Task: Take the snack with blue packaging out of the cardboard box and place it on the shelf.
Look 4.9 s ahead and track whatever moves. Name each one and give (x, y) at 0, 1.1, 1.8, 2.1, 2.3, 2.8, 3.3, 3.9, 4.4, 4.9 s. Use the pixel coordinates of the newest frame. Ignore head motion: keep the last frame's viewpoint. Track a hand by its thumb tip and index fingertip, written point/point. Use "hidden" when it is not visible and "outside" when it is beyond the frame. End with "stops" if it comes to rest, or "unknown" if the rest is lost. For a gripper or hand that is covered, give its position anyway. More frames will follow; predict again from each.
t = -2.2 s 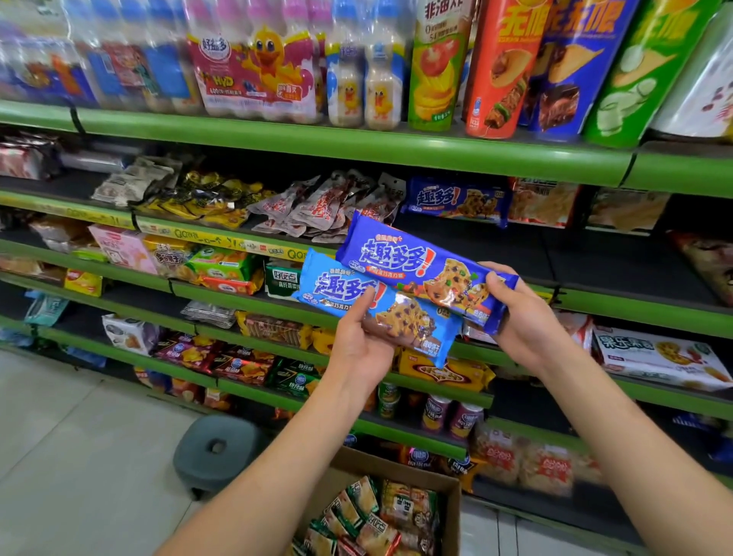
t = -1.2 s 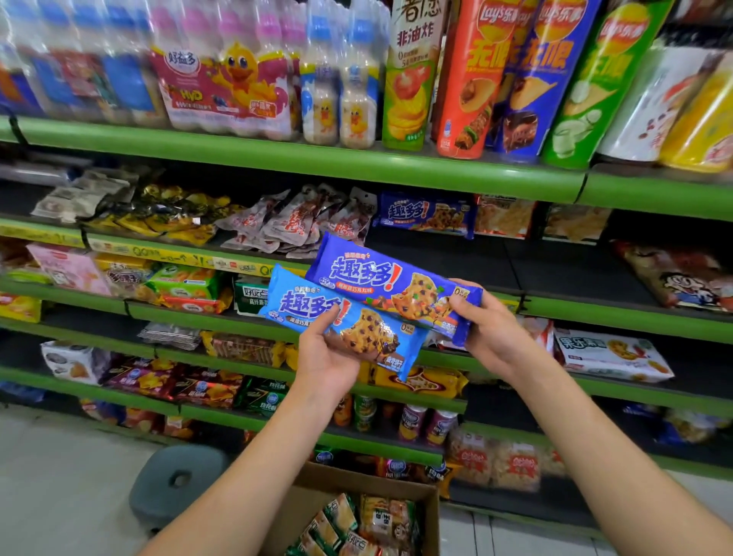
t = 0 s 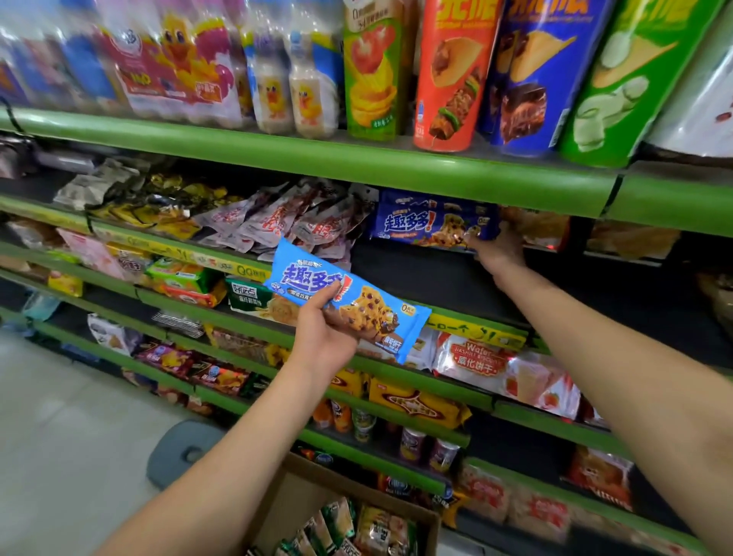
dark blue cookie pack: (435, 224) (430, 230) (424, 238) (422, 237) (425, 238) (433, 226) (430, 228) stops
light blue cookie pack: (347, 300) (344, 298) (342, 299) (342, 298) (341, 298) (343, 296) (345, 297) (397, 280) (446, 264) (427, 250)
left hand: (349, 284)/(351, 279) (344, 281)/(346, 278) (340, 282)/(342, 278) (341, 280)/(343, 277) (338, 281)/(340, 277) (341, 279)/(345, 278) (345, 278)/(350, 279) (394, 261)/(413, 265) (377, 251)/(376, 237) (388, 238)/(380, 227)
right hand: (461, 235)/(483, 229) (471, 227)/(480, 227) (473, 230)/(478, 230) (474, 230)/(477, 232) (481, 232)/(483, 233) (495, 228)/(496, 232) (482, 229)/(484, 232) (434, 302)/(442, 271) (491, 275)/(502, 248) (453, 250)/(480, 224)

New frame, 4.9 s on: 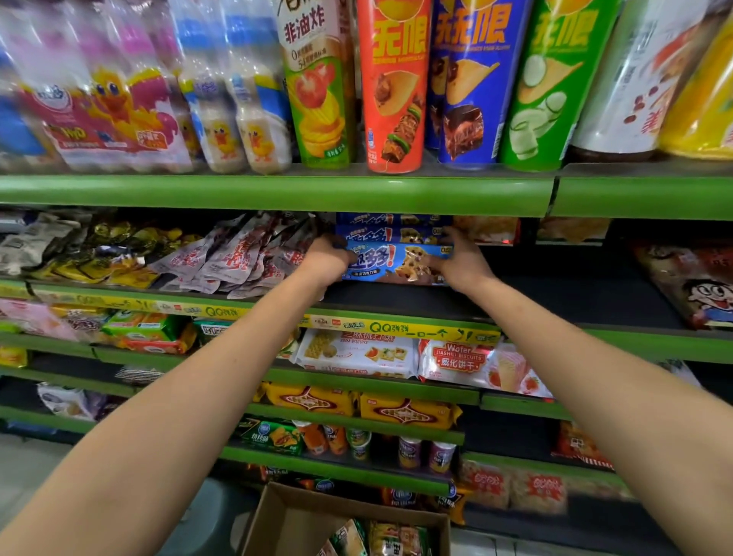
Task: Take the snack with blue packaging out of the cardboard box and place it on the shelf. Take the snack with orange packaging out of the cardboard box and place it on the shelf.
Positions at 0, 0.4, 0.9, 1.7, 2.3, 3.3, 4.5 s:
left hand: (355, 257)/(346, 246) (362, 278)/(350, 261) (354, 277)/(345, 266) (354, 280)/(348, 268) (300, 461)/(305, 456) outside outside
right hand: (420, 258)/(440, 230) (433, 265)/(446, 254) (435, 263)/(442, 254) (437, 270)/(450, 253) (366, 446)/(362, 440) outside outside

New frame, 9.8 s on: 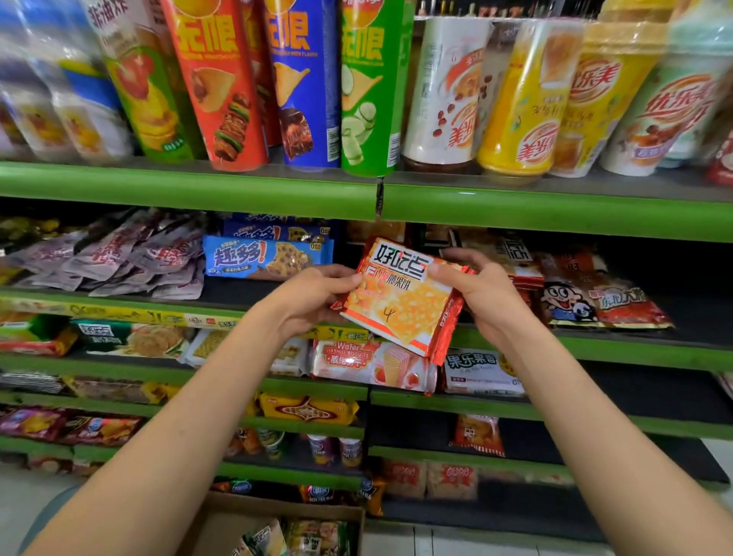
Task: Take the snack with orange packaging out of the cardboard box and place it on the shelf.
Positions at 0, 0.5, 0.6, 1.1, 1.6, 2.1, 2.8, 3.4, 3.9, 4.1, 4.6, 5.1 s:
orange cracker pack: (401, 298) (365, 271) (367, 269) (375, 273) (374, 271) (374, 273) (372, 234) (368, 235) (369, 238) (371, 236) (370, 234) (359, 229)
left hand: (362, 281)/(363, 283) (309, 269)/(317, 270) (310, 269)/(318, 270) (326, 274)/(336, 274) (330, 274)/(333, 272) (343, 284)/(343, 271) (367, 257)/(359, 235) (377, 257)/(365, 233) (385, 257)/(368, 231) (386, 253)/(376, 230) (384, 257)/(372, 239) (461, 232)/(454, 225)
right hand: (426, 271)/(439, 254) (412, 251)/(410, 251) (411, 263)/(405, 259) (424, 263)/(417, 260) (426, 268)/(420, 267) (429, 265)/(430, 259) (385, 242)/(390, 226) (390, 244)/(395, 227) (399, 249)/(399, 223) (395, 243)/(409, 220) (393, 245)/(394, 229) (476, 278)/(464, 272)

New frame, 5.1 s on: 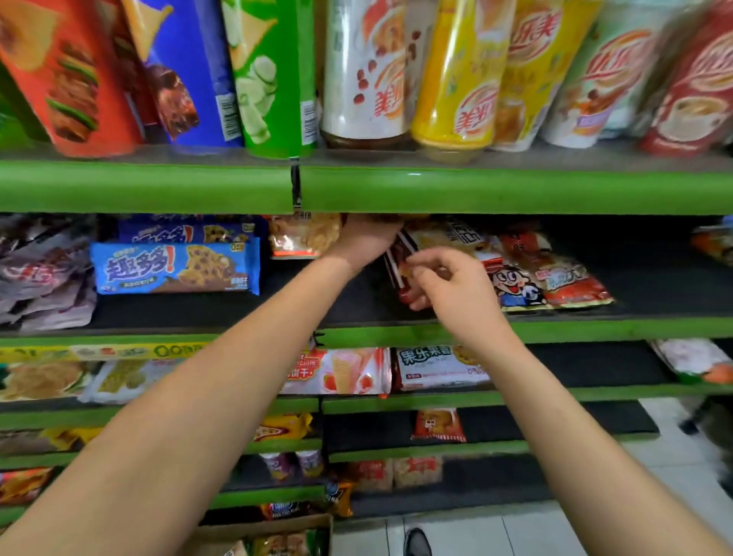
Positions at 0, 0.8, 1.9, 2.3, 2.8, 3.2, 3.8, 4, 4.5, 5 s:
orange cracker pack: (447, 241) (352, 257) (294, 271) (295, 271) (311, 253) (300, 247) (294, 247) (295, 248) (287, 233) (287, 233)
orange cracker pack: (408, 287) (408, 287) (408, 287) (408, 287) (408, 287) (408, 287) (408, 287) (408, 287) (425, 265) (436, 268)
left hand: (403, 219)/(395, 212) (321, 259)/(315, 247) (243, 269)/(247, 275) (247, 274)/(247, 275) (277, 272)/(288, 252) (289, 288)/(293, 257) (290, 294)/(296, 267) (288, 292)/(295, 268) (350, 271)/(361, 265) (436, 238)/(414, 240)
right hand: (421, 271)/(408, 265) (386, 273)/(398, 274) (356, 270)/(352, 277) (359, 271)/(353, 276) (370, 270)/(369, 253) (344, 264)/(354, 242) (339, 272)/(351, 246) (340, 272)/(351, 247) (403, 288)/(404, 276) (438, 289)/(449, 272)

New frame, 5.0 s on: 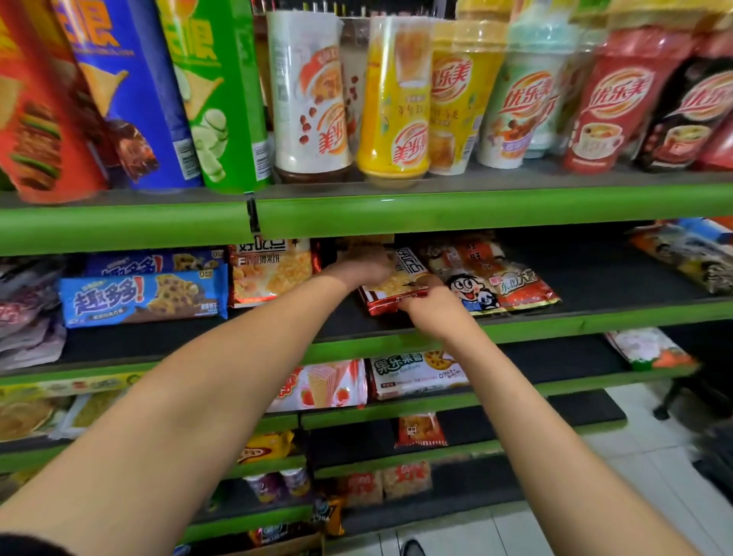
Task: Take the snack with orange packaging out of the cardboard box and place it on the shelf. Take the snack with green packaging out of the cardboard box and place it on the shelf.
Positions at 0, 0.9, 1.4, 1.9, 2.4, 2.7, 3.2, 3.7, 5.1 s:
orange cracker pack: (395, 281) (329, 289) (319, 295) (320, 294) (273, 289) (272, 288) (268, 290) (268, 290) hidden
left hand: (397, 253)/(379, 255) (299, 288)/(291, 270) (270, 292)/(269, 288) (268, 300)/(272, 303) (214, 300)/(224, 302) (215, 300)/(224, 306) (205, 306)/(214, 310) (177, 444)/(188, 445) unknown
right hand: (400, 300)/(410, 284) (360, 298)/(376, 256) (346, 304)/(357, 285) (369, 295)/(362, 291) (323, 290)/(320, 292) (321, 290)/(319, 292) (321, 293)/(319, 289) (267, 405)/(276, 417) outside

